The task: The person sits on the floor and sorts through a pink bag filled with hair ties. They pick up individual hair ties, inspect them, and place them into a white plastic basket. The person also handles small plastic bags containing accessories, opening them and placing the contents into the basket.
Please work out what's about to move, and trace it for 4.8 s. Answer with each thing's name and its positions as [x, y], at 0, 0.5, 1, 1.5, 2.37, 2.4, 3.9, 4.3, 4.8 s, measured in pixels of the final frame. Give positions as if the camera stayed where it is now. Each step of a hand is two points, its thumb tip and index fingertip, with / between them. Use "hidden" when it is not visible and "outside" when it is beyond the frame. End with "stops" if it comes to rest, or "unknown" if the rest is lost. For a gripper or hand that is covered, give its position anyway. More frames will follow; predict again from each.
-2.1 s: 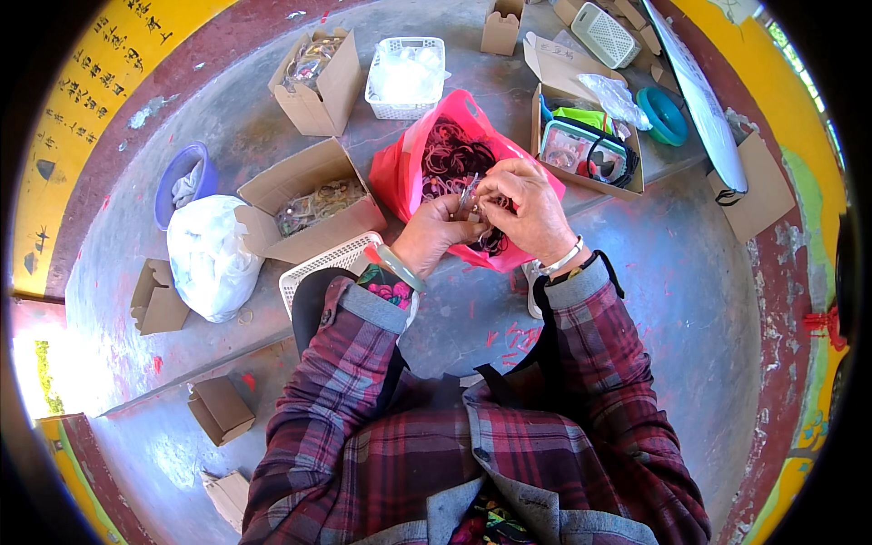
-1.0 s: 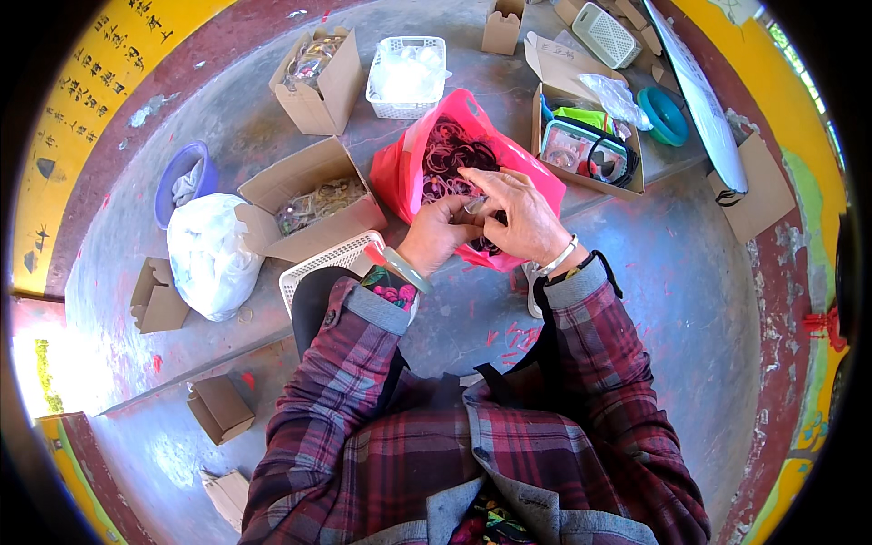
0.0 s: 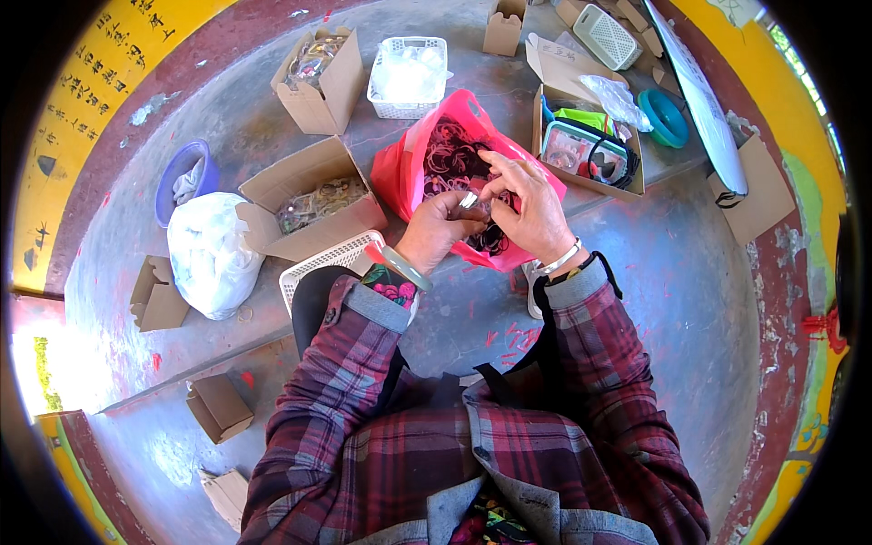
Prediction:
small clear plastic packet with red strip: [476, 207] [476, 208] [474, 208] [476, 203] [476, 207] [476, 207] [471, 192] [477, 195] [479, 187]
left hand: [481, 224]/[486, 203] [483, 220]/[486, 206] [480, 215]/[487, 203] [476, 208]/[482, 199] [470, 201]/[481, 199] [470, 201]/[481, 198] [477, 216]/[479, 200] [476, 208]/[483, 202] [468, 200]/[476, 202]
right hand: [500, 201]/[484, 154] [503, 201]/[482, 159] [504, 204]/[478, 162] [508, 199]/[486, 154] [489, 216]/[472, 165] [488, 217]/[471, 166] [494, 190]/[493, 161] [491, 188]/[485, 190] [489, 190]/[485, 188]

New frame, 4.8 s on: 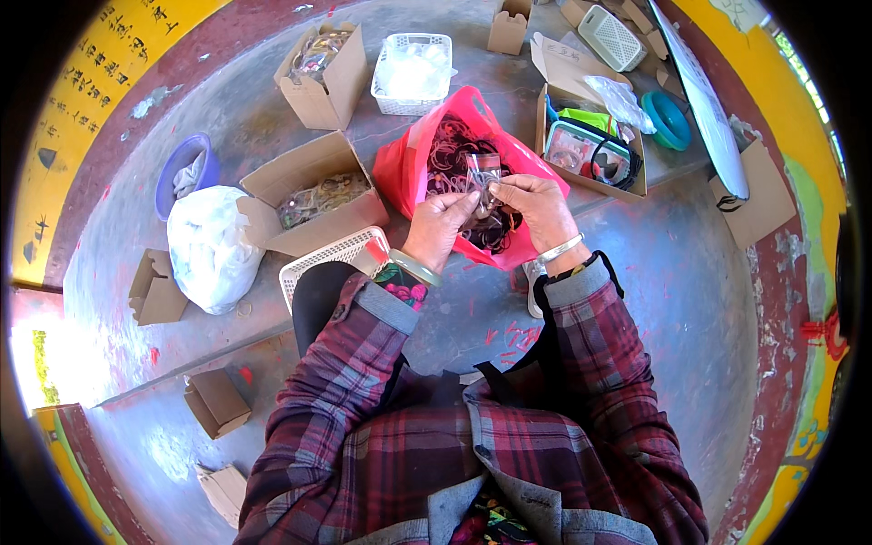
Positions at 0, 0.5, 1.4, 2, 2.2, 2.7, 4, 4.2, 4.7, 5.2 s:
small clear plastic packet with red strip: [484, 185] [482, 184] [481, 189] [482, 189] [481, 197] [480, 207] [481, 217] stops
left hand: [472, 198]/[480, 200] [483, 209]/[489, 205] [477, 210]/[480, 204] [481, 210]/[484, 203] [472, 198]/[477, 191] [477, 197]/[485, 191] [483, 206]/[490, 197] [482, 207]/[489, 196] [490, 219]/[495, 201] [478, 207]/[484, 195]
right hand: [494, 188]/[490, 186] [494, 191]/[491, 189] [491, 198]/[489, 197] [492, 196]/[491, 198] [490, 200]/[490, 204] [500, 196]/[492, 178] [503, 201]/[497, 194] [502, 203]/[495, 196] [499, 219]/[495, 209] [492, 207]/[490, 200]

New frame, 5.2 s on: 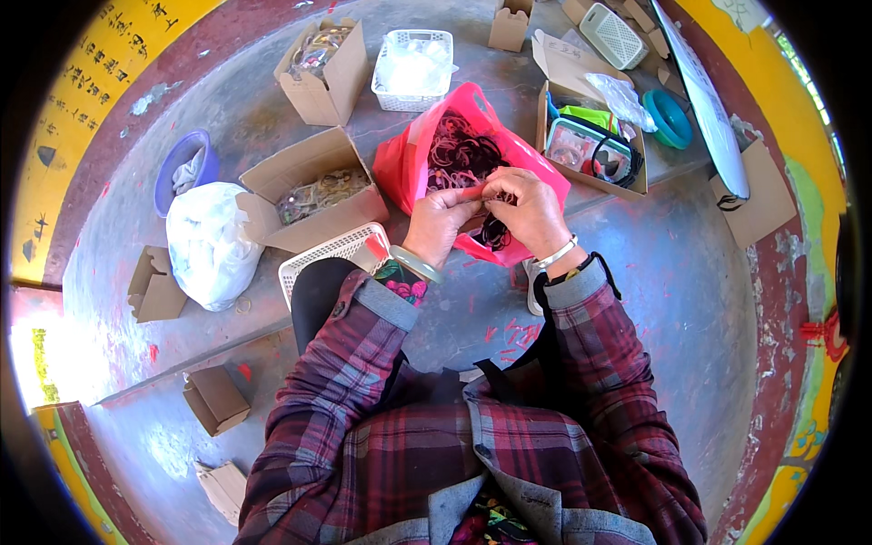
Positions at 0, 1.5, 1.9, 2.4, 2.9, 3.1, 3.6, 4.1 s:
left hand: [478, 203]/[484, 191] [465, 192]/[476, 188] [464, 191]/[478, 188] [467, 195]/[481, 188] [473, 203]/[486, 195] [471, 210]/[482, 201] [471, 215]/[482, 207] [471, 219]/[482, 213]
right hand: [493, 204]/[490, 197] [491, 193]/[494, 194] [494, 190]/[494, 191] [485, 195]/[480, 187] [487, 204]/[485, 197] [485, 209]/[488, 206] [484, 217]/[488, 214] [486, 218]/[491, 216]

